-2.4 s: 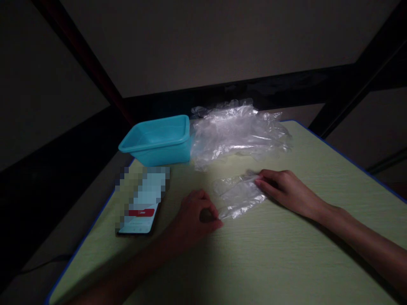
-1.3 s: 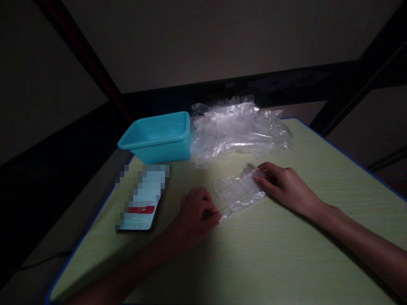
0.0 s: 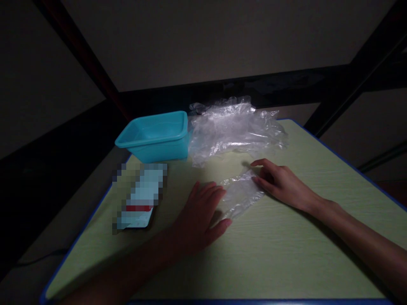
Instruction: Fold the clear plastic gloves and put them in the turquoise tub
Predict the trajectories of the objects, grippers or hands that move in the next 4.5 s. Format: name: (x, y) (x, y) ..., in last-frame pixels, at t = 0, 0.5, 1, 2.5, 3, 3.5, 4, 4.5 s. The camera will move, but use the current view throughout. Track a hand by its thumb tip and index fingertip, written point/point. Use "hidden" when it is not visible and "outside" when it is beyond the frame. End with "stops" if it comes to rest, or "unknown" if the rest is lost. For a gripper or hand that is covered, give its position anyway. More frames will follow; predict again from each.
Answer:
clear plastic glove: (240, 194) (247, 219) (244, 220) (252, 217) (257, 212) (258, 211) (255, 211) (253, 212)
left hand: (227, 219)/(228, 195) (230, 222)/(234, 196) (237, 214)/(237, 186) (236, 217)/(239, 191) (237, 220)/(239, 193) (236, 219)/(239, 193) (227, 212)/(232, 188) (223, 208)/(227, 187)
right hand: (254, 178)/(249, 167) (255, 195)/(243, 184) (250, 189)/(241, 178) (250, 186)/(243, 172) (251, 177)/(250, 166) (253, 172)/(253, 167) (250, 187)/(240, 181) (257, 202)/(240, 186)

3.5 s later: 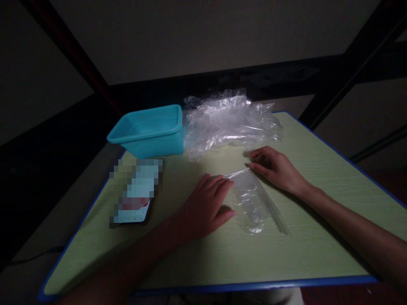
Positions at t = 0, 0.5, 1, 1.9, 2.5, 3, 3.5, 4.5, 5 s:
clear plastic glove: (253, 202) (251, 202) (248, 203) (242, 204) (241, 204) (243, 204) (241, 205) (236, 209) (225, 213)
left hand: (233, 210)/(235, 185) (224, 203)/(228, 180) (220, 200)/(224, 179) (216, 196)/(219, 181) (215, 196)/(218, 180) (214, 195)/(217, 181) (218, 199)/(221, 188) (216, 196)/(222, 190) (218, 185)/(220, 176)
right hand: (248, 164)/(249, 159) (246, 178)/(236, 173) (252, 193)/(236, 178) (261, 221)/(234, 183) (271, 236)/(236, 189) (266, 217)/(239, 178) (248, 182)/(239, 171) (234, 182)/(223, 163) (235, 187)/(236, 181)

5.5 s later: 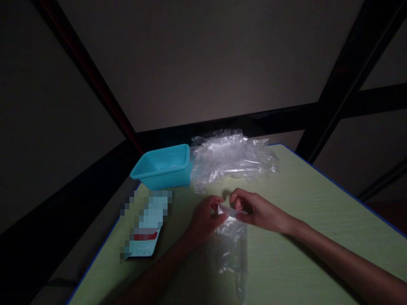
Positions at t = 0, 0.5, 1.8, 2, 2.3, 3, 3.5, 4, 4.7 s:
clear plastic glove: (230, 247) (231, 222) (224, 208) (224, 208) (225, 209) (228, 215) (227, 215) (228, 213) (224, 206)
left hand: (222, 215)/(222, 203) (231, 213)/(228, 218) (219, 200)/(216, 212) (218, 199)/(213, 213) (221, 205)/(217, 212) (216, 206)/(220, 204) (213, 209)/(221, 205) (224, 211)/(216, 192) (220, 209)/(208, 183)
right hand: (237, 217)/(233, 207) (233, 199)/(238, 186) (228, 204)/(231, 203) (229, 206)/(232, 205) (229, 204)/(233, 204) (233, 203)/(233, 202) (232, 203)/(235, 197) (231, 203)/(239, 192) (230, 212)/(224, 200)

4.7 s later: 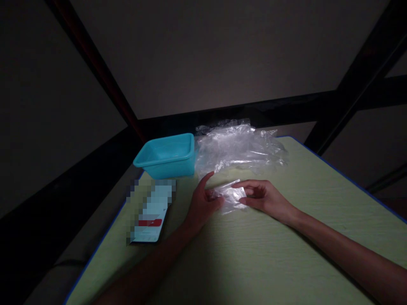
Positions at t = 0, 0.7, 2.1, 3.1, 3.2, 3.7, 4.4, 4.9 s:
clear plastic glove: (230, 197) (231, 193) (232, 193) (231, 193) (231, 193) (230, 195) (236, 192) (235, 188)
left hand: (227, 199)/(214, 173) (229, 200)/(229, 189) (229, 208)/(226, 180) (230, 210)/(225, 177) (230, 209)/(225, 177) (230, 211)/(220, 174) (223, 200)/(218, 174) (177, 169)/(170, 163)
right hand: (237, 202)/(231, 190) (238, 198)/(230, 181) (243, 205)/(230, 179) (246, 206)/(231, 176) (246, 206)/(230, 176) (245, 208)/(229, 181) (243, 193)/(236, 178) (243, 189)/(236, 176)

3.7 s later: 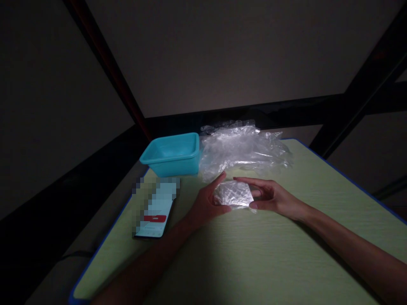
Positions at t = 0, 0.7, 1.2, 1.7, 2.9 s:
clear plastic glove: (234, 195) (240, 191) (238, 188) (238, 191) (227, 177)
left hand: (234, 211)/(224, 174) (227, 199)/(222, 173) (182, 167)/(175, 161) (182, 167)/(178, 161) (187, 167)/(185, 170)
right hand: (248, 207)/(233, 180) (247, 193)/(240, 178) (247, 189)/(241, 176) (246, 191)/(238, 178) (232, 174)/(230, 171)

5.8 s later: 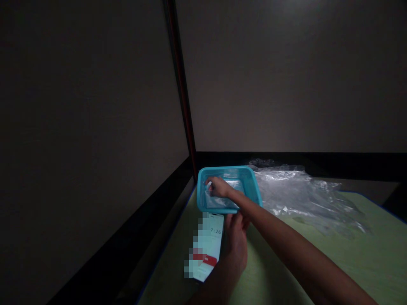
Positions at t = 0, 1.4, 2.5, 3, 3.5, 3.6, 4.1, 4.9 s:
clear plastic glove: (215, 194) (218, 193) (228, 193) (228, 193) (228, 193) (228, 193) (228, 193) hidden
clear plastic glove: hidden hidden (308, 201) (308, 201) (302, 203) (300, 202) (344, 258) outside
left hand: (241, 209)/(233, 202) (241, 205)/(236, 207) (283, 237)/(275, 237) (300, 249)/(289, 249) (297, 250)/(289, 250) (297, 252)/(289, 250) (278, 233)/(290, 238) (302, 259)/(310, 261)
right hand: (205, 191)/(204, 186) (214, 196)/(211, 192) (315, 232)/(297, 211) (334, 251)/(317, 239) (305, 201)/(300, 201) (302, 196)/(296, 195) outside/(320, 267) (369, 290)/(360, 290)

